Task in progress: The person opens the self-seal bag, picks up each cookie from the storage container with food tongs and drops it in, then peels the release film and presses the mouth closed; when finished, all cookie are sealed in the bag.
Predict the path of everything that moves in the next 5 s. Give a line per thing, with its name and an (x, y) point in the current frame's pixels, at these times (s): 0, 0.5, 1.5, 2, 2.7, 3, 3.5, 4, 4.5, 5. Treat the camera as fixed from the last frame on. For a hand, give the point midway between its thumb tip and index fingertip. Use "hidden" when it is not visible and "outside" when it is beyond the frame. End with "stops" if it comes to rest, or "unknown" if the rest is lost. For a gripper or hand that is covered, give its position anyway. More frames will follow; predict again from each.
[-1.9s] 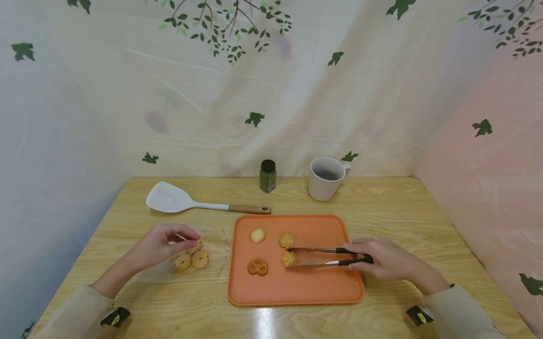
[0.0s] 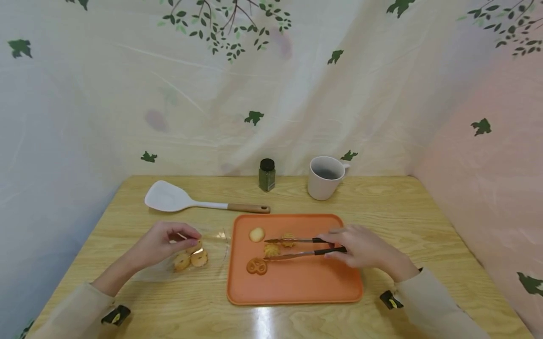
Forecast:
metal tongs with black handles: (305, 248) (306, 250) (236, 238) (230, 234) (233, 242) (240, 239) (277, 228) (319, 237) (327, 241) (328, 243)
flower-shaped golden cookie: (271, 250) (277, 248) (211, 241) (205, 238) (207, 247) stops
right hand: (321, 247) (323, 250) (261, 240) (248, 236) (253, 242) (261, 240) (292, 228) (333, 240) (342, 244) (342, 246)

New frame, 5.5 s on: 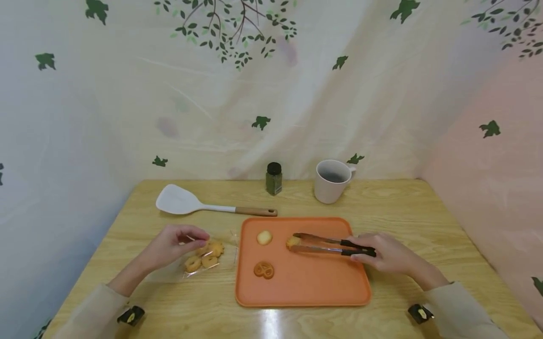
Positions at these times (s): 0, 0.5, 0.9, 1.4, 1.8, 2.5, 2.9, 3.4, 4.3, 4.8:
metal tongs with black handles: (334, 245) (332, 246) (333, 245) (312, 239) (261, 239) (231, 235) (231, 236) (240, 239) (298, 237) (298, 240)
round ridged golden cookie: (294, 243) (297, 242) (306, 241) (287, 236) (239, 239) hidden hidden hidden (200, 248) (200, 248)
right hand: (349, 248) (346, 248) (346, 249) (327, 242) (278, 240) (247, 239) (247, 240) (257, 242) (311, 240) (313, 241)

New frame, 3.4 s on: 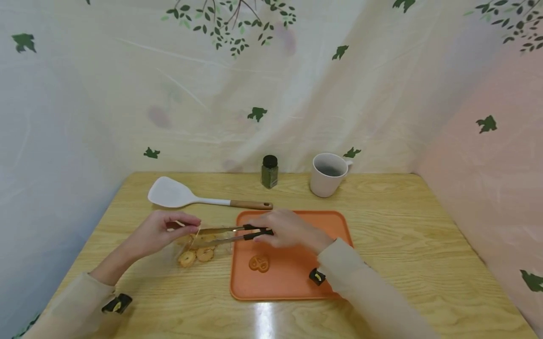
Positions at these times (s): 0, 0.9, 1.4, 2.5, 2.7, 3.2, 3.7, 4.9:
metal tongs with black handles: (235, 234) (294, 232) (294, 235) (292, 237) (292, 234) (292, 232) (271, 232) (257, 235)
pale smooth round cookie: (260, 231) (260, 231) (257, 234) (255, 238) (255, 238) (254, 236) (232, 237) (225, 247)
right hand: (252, 236) (308, 234) (309, 236) (306, 237) (307, 236) (307, 234) (287, 232) (274, 238)

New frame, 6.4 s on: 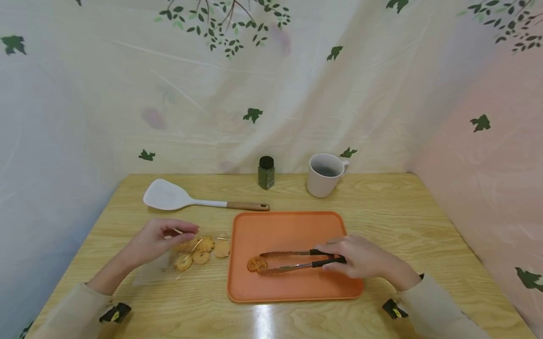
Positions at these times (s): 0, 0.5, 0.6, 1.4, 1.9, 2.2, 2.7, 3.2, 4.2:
metal tongs with black handles: (303, 260) (297, 259) (295, 259) (292, 261) (292, 258) (294, 256) (297, 253) (285, 247) (250, 237)
pretzel-shaped brown cookie: (257, 265) (255, 266) (255, 265) (255, 267) (254, 265) (254, 261) (250, 257) (242, 250) (220, 240)
right hand: (318, 258) (312, 258) (311, 257) (308, 260) (307, 258) (309, 255) (311, 253) (298, 249) (269, 242)

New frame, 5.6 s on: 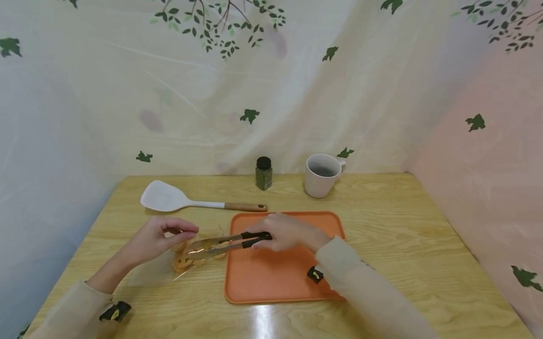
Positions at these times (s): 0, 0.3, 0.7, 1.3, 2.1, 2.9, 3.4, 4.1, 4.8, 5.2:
metal tongs with black handles: (231, 243) (243, 240) (296, 217) (384, 213) (399, 231) (399, 236) stops
left hand: (195, 234) (196, 234) (197, 236) (196, 237) (197, 239) (197, 238) (195, 239) (212, 213) (222, 222) (220, 223)
right hand: (252, 247) (265, 243) (312, 223) (391, 222) (405, 234) (405, 238) (409, 233) (287, 253) (221, 272) (215, 273)

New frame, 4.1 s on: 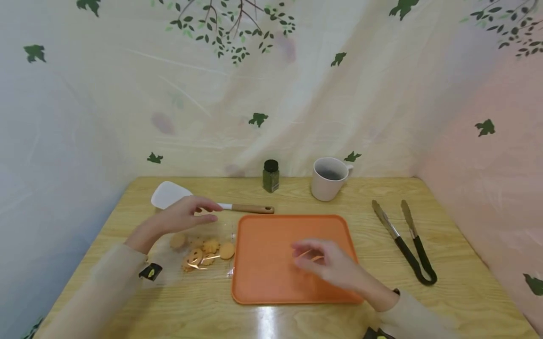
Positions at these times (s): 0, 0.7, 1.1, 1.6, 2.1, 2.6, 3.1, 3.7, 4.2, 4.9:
clear self-seal bag with cookies: (192, 255) (198, 252) (199, 251) (199, 249) (199, 249) (201, 247) (207, 248) (238, 224) (280, 228) (295, 248)
flower-shaped golden cookie: (211, 246) (211, 245) (211, 245) (210, 243) (210, 242) (212, 239) (215, 235) hidden hidden hidden
pale smooth round cookie: (227, 250) (227, 249) (227, 249) (227, 245) (226, 244) (227, 240) (229, 224) (245, 203) (269, 246) (281, 268)
pretzel-shaped brown cookie: (194, 257) (194, 258) (194, 257) (194, 255) (195, 254) (198, 253) (212, 256) hidden hidden hidden
left hand: (221, 214) (230, 223) (228, 223) (227, 220) (227, 219) (225, 217) (213, 205) (214, 193) (249, 207) (266, 225)
right hand: (294, 254) (229, 271) (223, 272) (222, 271) (226, 268) (228, 264) (238, 242) (270, 213) (316, 206) (338, 224)

